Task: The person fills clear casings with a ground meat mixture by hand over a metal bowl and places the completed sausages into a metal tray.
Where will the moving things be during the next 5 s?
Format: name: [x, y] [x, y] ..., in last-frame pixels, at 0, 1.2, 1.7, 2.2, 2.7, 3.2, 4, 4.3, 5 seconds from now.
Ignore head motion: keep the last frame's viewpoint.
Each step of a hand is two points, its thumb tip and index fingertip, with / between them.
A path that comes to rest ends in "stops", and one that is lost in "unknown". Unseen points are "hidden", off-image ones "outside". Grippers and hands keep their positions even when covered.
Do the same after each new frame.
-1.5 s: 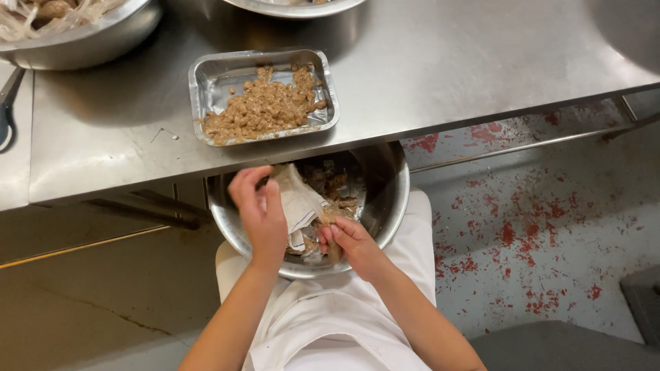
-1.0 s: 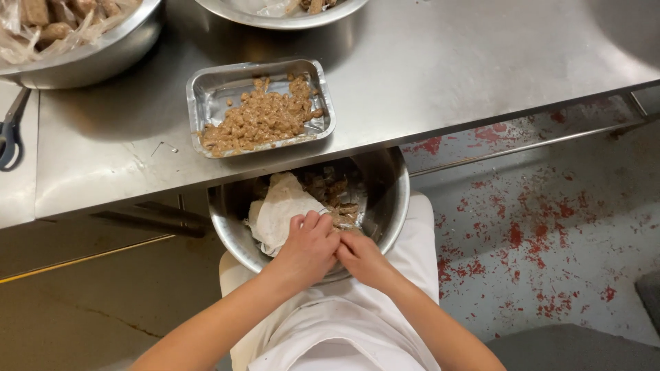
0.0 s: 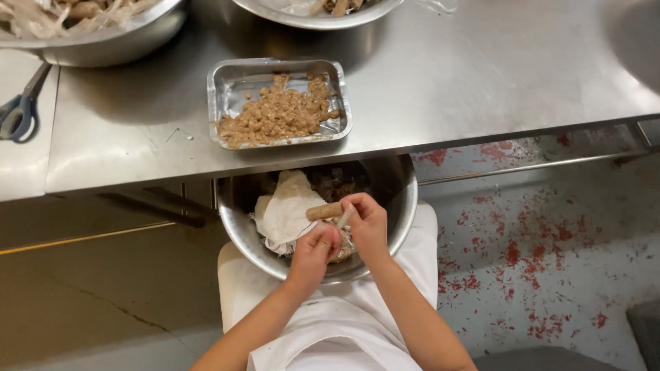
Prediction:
white cloth with dark stripe: [286, 213] [286, 213] [286, 213] [286, 213] [286, 213] [286, 213] [302, 219] [290, 211] [272, 204]
sausage in clear casing: [327, 212] [316, 229] [331, 241] [334, 240] [329, 258] [323, 256] [312, 243] hidden hidden
left hand: [329, 225]/[337, 244] [248, 182]/[246, 181] [189, 137]/[193, 135] [331, 252]/[331, 241] [325, 256]/[323, 259] [318, 251]/[322, 252] [303, 225]/[308, 224] [262, 204]/[269, 201] [328, 246]/[329, 241]
right hand: [344, 202]/[341, 204] [333, 215]/[330, 216] [340, 230]/[337, 230] [337, 241]/[333, 240] [329, 255]/[336, 253] [325, 254]/[324, 250] [314, 234]/[310, 240] [289, 230]/[285, 234] [361, 225]/[361, 229]

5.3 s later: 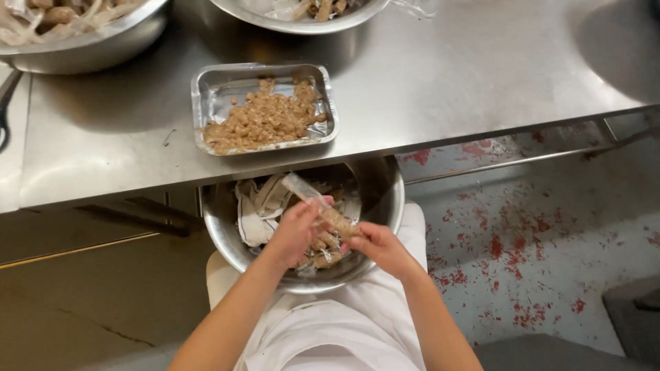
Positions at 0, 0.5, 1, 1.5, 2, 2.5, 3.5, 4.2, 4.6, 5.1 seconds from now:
sausage in clear casing: [335, 220] [328, 253] [338, 246] [382, 226] [363, 229] [326, 219] [309, 235] [313, 251] [312, 258] [310, 248]
left hand: [318, 201]/[327, 203] [299, 183]/[307, 198] [328, 241]/[338, 219] [325, 200]/[322, 197] [260, 171]/[272, 130] [297, 222]/[284, 197] [305, 243]/[305, 243] [310, 252]/[310, 249] [309, 241]/[309, 239] [311, 233]/[315, 236]
right hand: [349, 240]/[346, 243] [326, 229]/[325, 237] [330, 231]/[320, 231] [380, 227]/[377, 237] [369, 232]/[360, 239] [328, 219]/[331, 229] [311, 243]/[307, 243] [315, 252]/[317, 249] [311, 259]/[307, 257] [312, 245]/[309, 254]

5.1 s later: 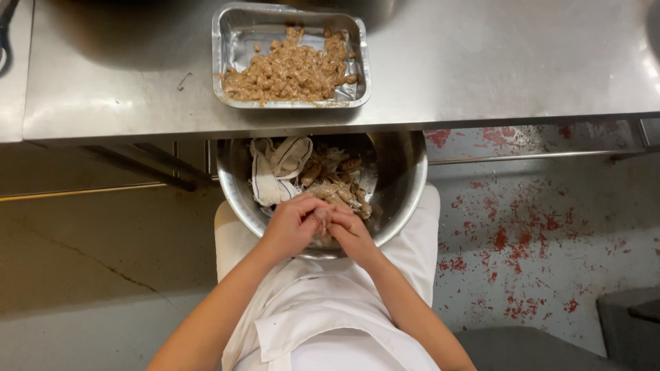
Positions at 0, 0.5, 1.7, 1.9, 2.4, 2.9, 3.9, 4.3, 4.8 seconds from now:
white cloth with dark stripe: [277, 168] [304, 189] [285, 183] stops
sausage in clear casing: hidden hidden [368, 178] [352, 190] [346, 201] [365, 206] [325, 209] [336, 201] [331, 226]
left hand: [326, 209]/[330, 213] [316, 207]/[320, 195] [352, 200]/[351, 185] [355, 164]/[362, 171] [328, 180]/[340, 161] [350, 203]/[349, 197] [313, 182]/[321, 195] [335, 203]/[334, 198] [326, 225]/[328, 219]
right hand: [325, 221]/[322, 231] [324, 216]/[318, 211] [371, 167]/[365, 173] [355, 187]/[347, 186] [349, 202]/[343, 215] [369, 209]/[364, 219] [335, 186]/[332, 193] [337, 201]/[336, 197] [332, 224]/[334, 215]

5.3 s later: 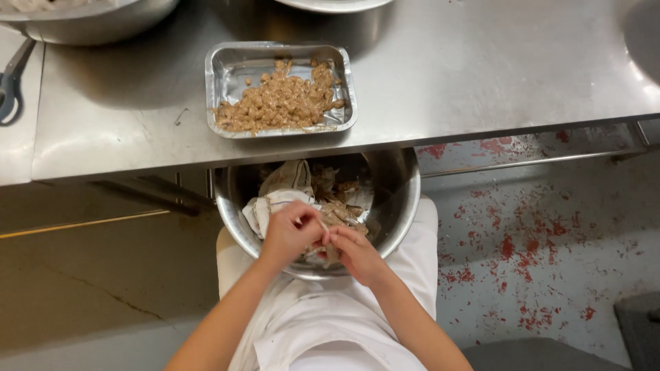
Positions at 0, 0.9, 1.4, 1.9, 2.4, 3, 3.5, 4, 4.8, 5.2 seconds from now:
sausage in clear casing: [330, 245] [301, 212] [340, 214] hidden hidden hidden hidden hidden hidden hidden
sausage in clear casing: hidden hidden hidden [333, 211] [342, 236] [355, 228] [361, 213] [317, 240] [322, 246] [330, 246]
left hand: [321, 225]/[323, 221] [284, 201]/[263, 169] [243, 159]/[250, 132] [334, 186]/[343, 207] [278, 172]/[281, 158] [340, 220]/[337, 217] [259, 191]/[265, 167] [308, 216]/[313, 226] [316, 244]/[315, 240] [324, 248]/[326, 245]
right hand: [328, 237]/[321, 240] [310, 199]/[298, 197] [344, 201]/[341, 200] [340, 208]/[329, 205] [342, 229]/[336, 239] [358, 226]/[358, 235] [364, 213]/[362, 218] [325, 215]/[322, 216] [321, 242]/[323, 234] [327, 241]/[324, 238]

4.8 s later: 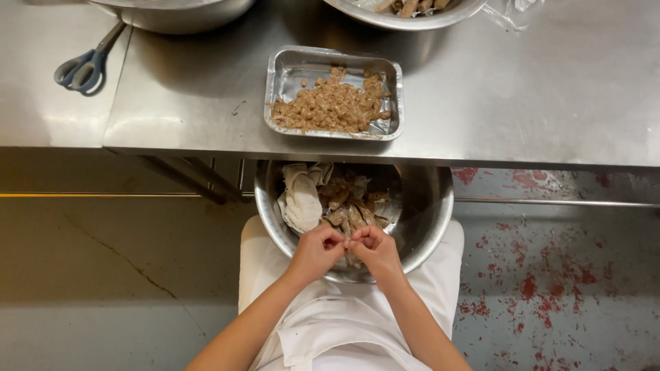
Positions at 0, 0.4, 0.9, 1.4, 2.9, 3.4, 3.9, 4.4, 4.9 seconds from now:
white cloth with dark stripe: [300, 198] [300, 198] [323, 201] [327, 216] [315, 204] stops
sausage in clear casing: hidden hidden hidden hidden [364, 244] [373, 250] [428, 231] [362, 225] [357, 231]
left hand: [345, 245]/[344, 241] [353, 250]/[355, 247] [336, 220]/[336, 215] [310, 201]/[318, 195] [328, 183]/[336, 164] [368, 243]/[363, 240] [301, 144]/[307, 116] [352, 205]/[356, 219] [354, 229]/[355, 227]
right hand: [349, 244]/[352, 237] [354, 244]/[351, 241] [353, 231]/[344, 232] [351, 228]/[342, 232] [367, 229]/[360, 242] [372, 246]/[370, 254] [426, 230]/[416, 237] [370, 206]/[365, 209] [356, 228]/[357, 225]

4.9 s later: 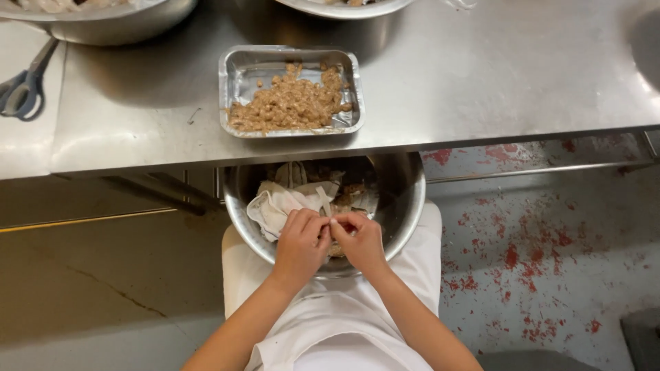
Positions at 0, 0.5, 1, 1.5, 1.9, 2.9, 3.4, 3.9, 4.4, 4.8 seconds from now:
white cloth with dark stripe: [284, 206] [284, 206] [301, 204] [303, 209] [308, 214] [312, 221] stops
sausage in clear casing: [331, 227] [327, 244] [339, 253] hidden hidden hidden hidden hidden hidden hidden
sausage in clear casing: hidden hidden hidden hidden hidden [347, 250] [344, 238] [389, 219] [362, 207] [331, 210]
left hand: [327, 225]/[328, 223] [325, 244]/[328, 246] [293, 220]/[294, 217] [282, 197]/[284, 203] [301, 220]/[308, 207] [317, 180]/[322, 193] [335, 234]/[337, 227] [299, 125]/[299, 119] [274, 189]/[261, 152] [325, 213]/[328, 224]
right hand: [330, 224]/[331, 221] [330, 243]/[328, 244] [339, 235]/[329, 238] [304, 230]/[301, 237] [354, 212]/[351, 205] [348, 233]/[340, 239] [344, 232]/[343, 242] [391, 221]/[379, 229] [361, 209]/[359, 214] [342, 201]/[336, 203]

